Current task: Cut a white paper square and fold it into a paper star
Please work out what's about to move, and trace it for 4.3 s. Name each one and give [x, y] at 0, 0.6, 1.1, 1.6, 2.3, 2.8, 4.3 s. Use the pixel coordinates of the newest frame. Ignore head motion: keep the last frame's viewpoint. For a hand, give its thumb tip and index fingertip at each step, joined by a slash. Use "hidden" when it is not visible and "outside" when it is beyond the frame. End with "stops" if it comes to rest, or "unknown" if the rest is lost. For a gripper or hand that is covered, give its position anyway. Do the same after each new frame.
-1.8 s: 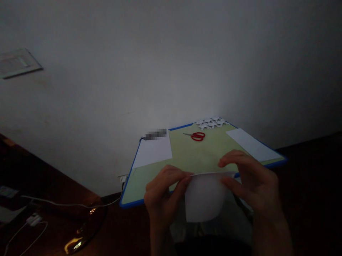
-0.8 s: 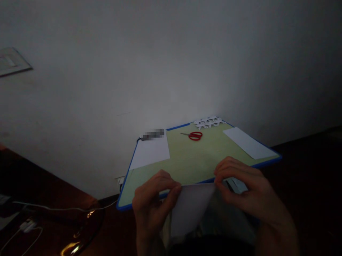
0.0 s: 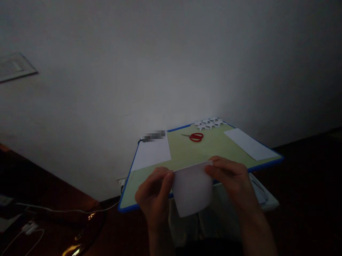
folded white paper strip: [193, 189] [200, 193] [196, 187] [199, 187] [205, 215] [169, 181] [188, 176]
left hand: [170, 174]/[169, 177] [174, 172]/[174, 175] [172, 170]/[171, 173] [173, 175]/[172, 171] [196, 183]/[197, 191] [144, 170]/[141, 171] [167, 174]/[170, 174]
right hand: [204, 168]/[210, 180] [212, 161]/[213, 163] [209, 159]/[208, 164] [208, 165]/[210, 171] [201, 189]/[204, 195] [228, 165]/[229, 170] [207, 166]/[200, 165]

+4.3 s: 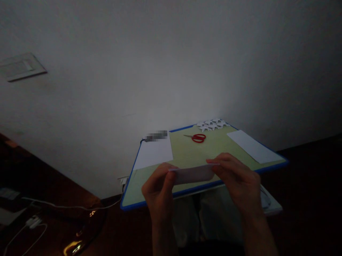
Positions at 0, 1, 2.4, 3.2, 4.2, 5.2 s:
left hand: [173, 172]/[175, 172] [171, 165]/[172, 167] [170, 160]/[173, 169] [176, 160]/[179, 171] [180, 161]/[181, 174] [170, 159]/[174, 173]
right hand: [212, 165]/[206, 164] [208, 159]/[206, 164] [206, 159]/[202, 160] [211, 156]/[207, 157] [212, 156]/[207, 157] [205, 158]/[200, 159]

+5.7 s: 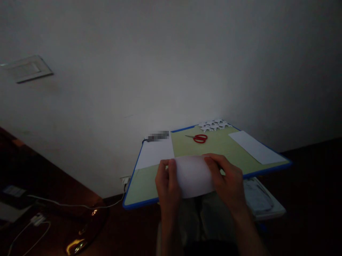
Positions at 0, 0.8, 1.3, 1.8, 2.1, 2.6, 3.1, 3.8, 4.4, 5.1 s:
folded white paper strip: [194, 176] [193, 177] [192, 178] [193, 178] [196, 174] [196, 176] [193, 174] [194, 162] [195, 161] [191, 159]
left hand: [173, 159]/[176, 169] [174, 159]/[178, 171] [173, 159]/[176, 171] [168, 159]/[176, 172] [179, 159]/[180, 170] [177, 157]/[179, 168] [172, 161]/[174, 166] [195, 167]/[175, 148] [204, 176]/[179, 147] [160, 162]/[170, 155]
right hand: [208, 159]/[202, 160] [207, 160]/[201, 160] [203, 162]/[198, 162] [206, 160]/[201, 160] [208, 158]/[204, 159] [207, 158]/[205, 161] [204, 166]/[204, 169] [200, 161]/[200, 158] [200, 166]/[199, 156] [214, 156]/[213, 153]

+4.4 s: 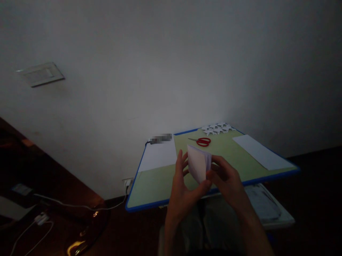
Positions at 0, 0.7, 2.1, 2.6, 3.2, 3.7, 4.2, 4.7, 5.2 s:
folded white paper strip: [199, 164] [195, 163] [215, 203] [213, 196] [209, 194] [209, 189] [212, 202] [215, 205] [209, 192]
left hand: [209, 180]/[183, 150] [164, 165]/[173, 158] [211, 185]/[209, 177] [204, 177]/[199, 177] [199, 169]/[190, 163] [201, 172]/[197, 166] [201, 174]/[200, 172] [204, 176]/[203, 171] [194, 166]/[194, 164]
right hand: [204, 169]/[203, 159] [219, 160]/[218, 157] [221, 172]/[220, 167] [217, 169]/[223, 145] [211, 170]/[209, 164] [212, 166]/[212, 162] [212, 169]/[216, 167] [207, 174]/[206, 168] [210, 165]/[211, 171]

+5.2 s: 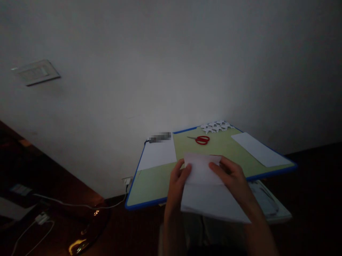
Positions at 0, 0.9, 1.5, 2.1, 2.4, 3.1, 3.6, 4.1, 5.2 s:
folded white paper strip: [207, 189] [201, 192] [205, 194] [205, 192] [210, 178] [209, 189] stops
left hand: [192, 164]/[192, 162] [191, 165]/[189, 161] [197, 171]/[193, 166] [201, 172]/[199, 170] [197, 177]/[200, 166] [196, 175]/[196, 167] [198, 176]/[197, 168] [197, 178]/[196, 172] [197, 181]/[200, 171]
right hand: [208, 163]/[209, 169] [208, 171]/[201, 165] [207, 172]/[203, 166] [201, 173]/[196, 162] [207, 171]/[206, 160] [207, 176]/[206, 166] [206, 176]/[209, 169] [207, 180]/[204, 165] [210, 183]/[210, 169]

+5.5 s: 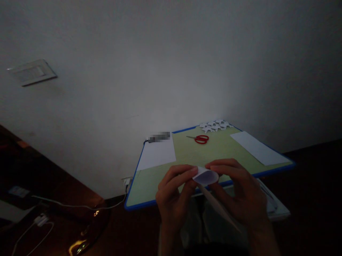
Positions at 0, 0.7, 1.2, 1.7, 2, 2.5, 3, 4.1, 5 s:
folded white paper strip: [209, 192] [212, 198] [217, 202] [219, 203] [220, 203] [221, 207] [220, 213] [223, 207] [187, 195]
left hand: [195, 181]/[198, 171] [198, 180]/[201, 173] [195, 178]/[199, 172] [200, 182]/[203, 175] [199, 182]/[203, 176] [200, 182]/[204, 179] [194, 180]/[198, 182] [192, 180]/[195, 182] unknown
right hand: [209, 182]/[211, 171] [208, 185]/[212, 175] [209, 184]/[207, 177] [210, 181]/[203, 179] [209, 182]/[204, 181] [210, 183]/[204, 182] [209, 183]/[208, 180] [200, 187]/[199, 179] [191, 183]/[183, 163]

